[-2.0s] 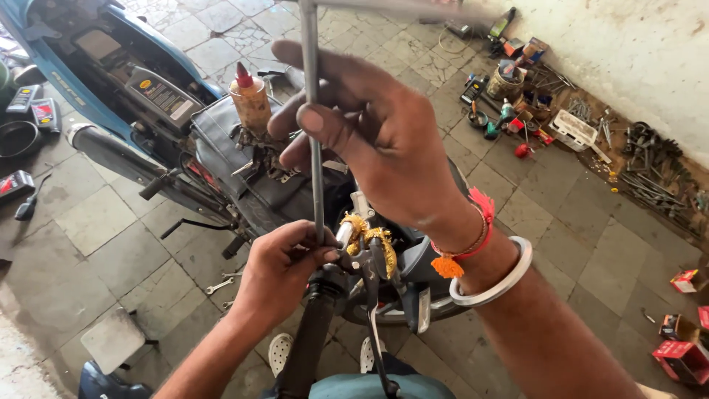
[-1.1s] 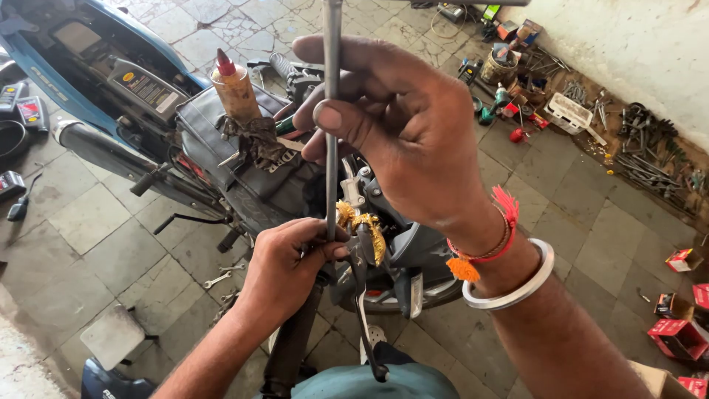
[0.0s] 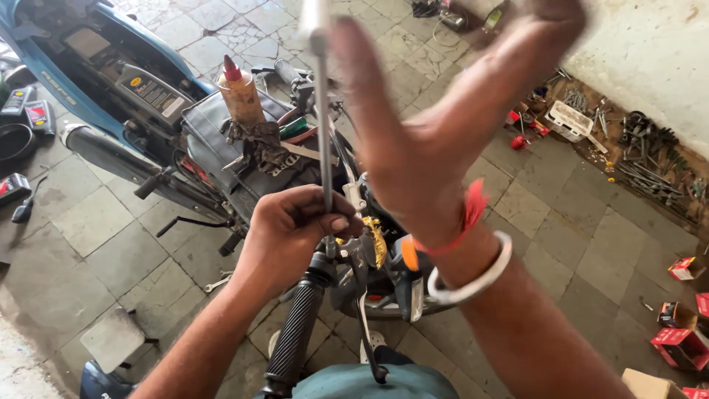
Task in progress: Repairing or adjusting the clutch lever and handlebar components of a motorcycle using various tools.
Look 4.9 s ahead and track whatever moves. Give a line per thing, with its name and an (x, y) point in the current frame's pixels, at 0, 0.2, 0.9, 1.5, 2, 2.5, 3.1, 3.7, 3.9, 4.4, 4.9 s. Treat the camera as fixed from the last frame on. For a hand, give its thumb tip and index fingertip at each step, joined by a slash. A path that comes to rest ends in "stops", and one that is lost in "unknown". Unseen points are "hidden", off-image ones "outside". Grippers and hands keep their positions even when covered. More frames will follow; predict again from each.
metal T-handle socket wrench: (322, 111) (287, 89) (341, 84) (412, 107) (384, 104) (382, 112) (351, 116) (357, 117) (359, 106) (356, 109) (349, 112)
left hand: (342, 222)/(352, 214) (338, 223)/(346, 211) (312, 240)/(331, 270) (319, 236)/(349, 270) (318, 233)/(348, 271) (318, 234)/(350, 268) (318, 235)/(350, 269) (317, 234)/(345, 272) (317, 234)/(346, 270) (315, 232)/(343, 271) (313, 232)/(322, 265)
right hand: (350, 49)/outside (244, 75)/(239, 11) (309, 21)/(319, 31) (443, 30)/(381, 60) outside/(377, 40) outside (344, 99)/(346, 89) (353, 101)/(339, 84) (365, 94)/(337, 75) (342, 109)/(335, 91) (332, 123)/(332, 93)

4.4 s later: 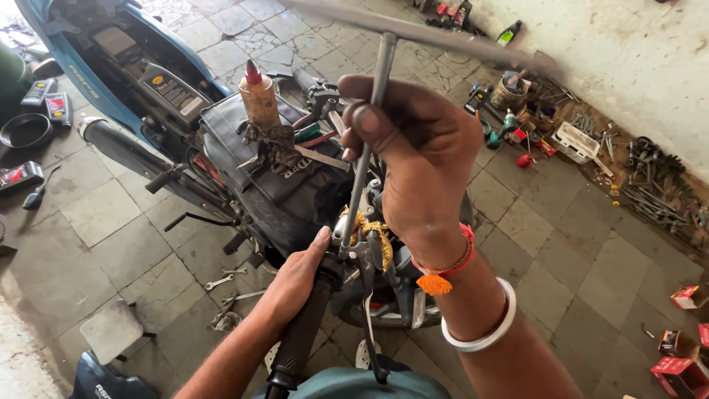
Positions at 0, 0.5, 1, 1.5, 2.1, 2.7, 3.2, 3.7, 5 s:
metal T-handle socket wrench: (373, 111) (367, 113) (370, 108) (368, 116) (360, 112) (349, 122) (345, 112) (368, 105) (591, 356)
black ribbed throttle grip: (306, 325) (306, 325) (310, 313) (309, 313) (306, 311) (307, 309) (308, 307) (308, 310) (300, 293)
left hand: (321, 233)/(345, 273) (319, 232)/(325, 266) (352, 278)/(315, 264) (348, 272)/(313, 263) (348, 272)/(312, 268) (346, 267)/(313, 264) (350, 270)/(312, 261) (350, 267)/(314, 272) (371, 203)/(371, 174)
right hand: (361, 110)/(355, 93) (351, 123)/(353, 95) (355, 126)/(352, 91) (368, 123)/(350, 95) (349, 126)/(336, 103) (339, 131)/(330, 117) (329, 141)/(322, 123) (376, 122)/(335, 128) (626, 338)/(624, 332)

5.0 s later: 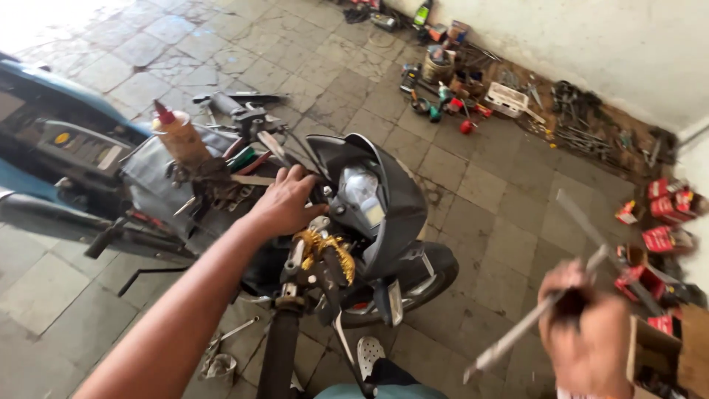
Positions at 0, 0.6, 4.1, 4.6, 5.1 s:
metal T-handle socket wrench: (559, 296) (524, 372) outside outside hidden
right hand: (584, 271)/(581, 267) (532, 368)/(521, 364) outside outside (544, 314)/(549, 316)

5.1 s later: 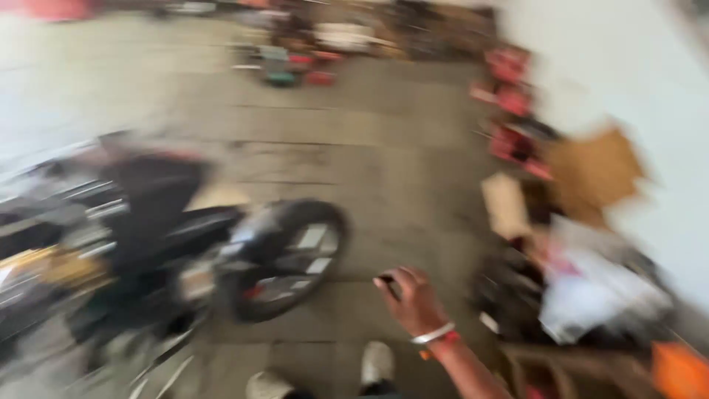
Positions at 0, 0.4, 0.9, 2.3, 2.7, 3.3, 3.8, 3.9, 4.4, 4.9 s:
left hand: (128, 391)/(133, 363) outside outside outside outside outside outside outside outside outside
right hand: (378, 282)/(385, 279) (120, 313)/(126, 297) outside outside outside outside outside outside outside outside

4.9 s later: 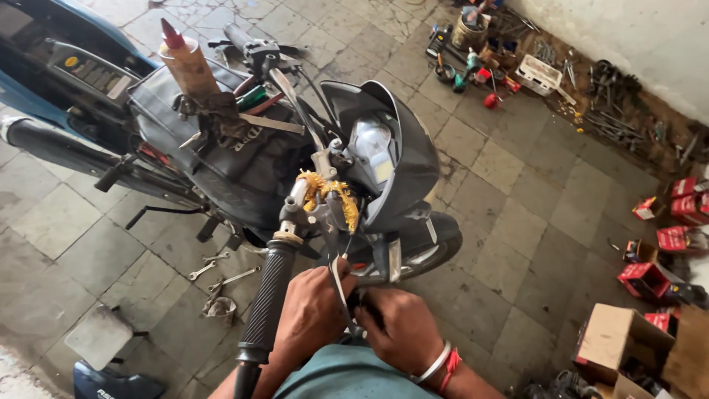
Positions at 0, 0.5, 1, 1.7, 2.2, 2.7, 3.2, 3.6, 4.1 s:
yellow oil squeeze bottle with red nozzle: (189, 69) (189, 69) (189, 69) (189, 69) (194, 65) (189, 41) (353, 34) (390, 123) (273, 158)
black ribbed throttle grip: (267, 299) (267, 299) (267, 299) (267, 299) (279, 285) (281, 262) (247, 259) (115, 259) (91, 200)
black handlebar switch housing with red button: (357, 304) (358, 305) (359, 306) (95, 239) stops
motorcycle handlebar with headlight cowl: (323, 165) (323, 165) (323, 165) (323, 165) (319, 162) (318, 152) (331, 155) (283, 169) (258, 172)
left hand: (353, 303)/(349, 290) (349, 302)/(347, 292) (352, 310)/(353, 292) (275, 313)/(274, 282) (307, 308)/(277, 305) (315, 296)/(268, 273) (273, 287)/(250, 276) (163, 276)/(143, 264) (144, 220)/(134, 201)
right hand: (359, 313)/(365, 304) (370, 306)/(364, 318) (372, 312)/(366, 321) (256, 103)/(269, 98) (193, 93)/(217, 49) (179, 68)/(199, 28) (345, 83)/(364, 11) (392, 165)/(424, 112) (304, 197)/(355, 141)

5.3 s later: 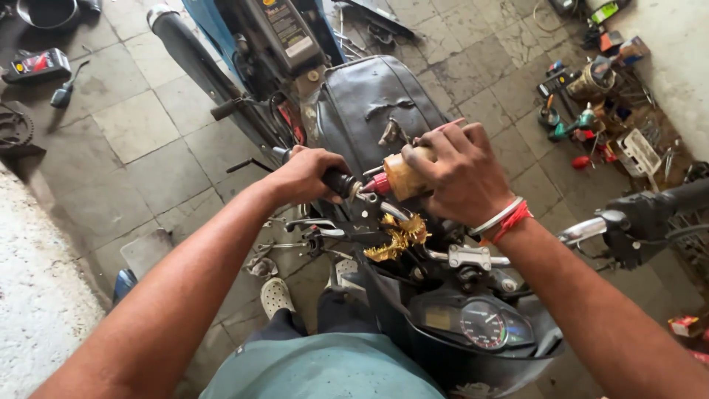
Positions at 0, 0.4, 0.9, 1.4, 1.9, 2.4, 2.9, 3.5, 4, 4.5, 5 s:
yellow oil squeeze bottle with red nozzle: (408, 174) (398, 172) (397, 173) (399, 172) (397, 173) (396, 175) (401, 172) (525, 235) (537, 306) (539, 310) (542, 310)
left hand: (338, 205)/(348, 175) (334, 205)/(345, 175) (335, 205)/(345, 174) (325, 196)/(346, 176) (319, 200)/(338, 181) (330, 194)/(338, 175) (326, 190)/(339, 170) (340, 193)/(345, 159) (341, 193)/(351, 148) (338, 186)/(348, 141) (330, 172)/(343, 126)
right hand: (425, 188)/(408, 151) (421, 178)/(400, 150) (423, 178)/(399, 150) (423, 180)/(402, 150) (421, 181)/(401, 151) (423, 181)/(401, 150) (423, 180)/(404, 151) (489, 251)/(553, 214) (495, 316)/(554, 294) (497, 314)/(562, 297) (499, 314)/(573, 299)

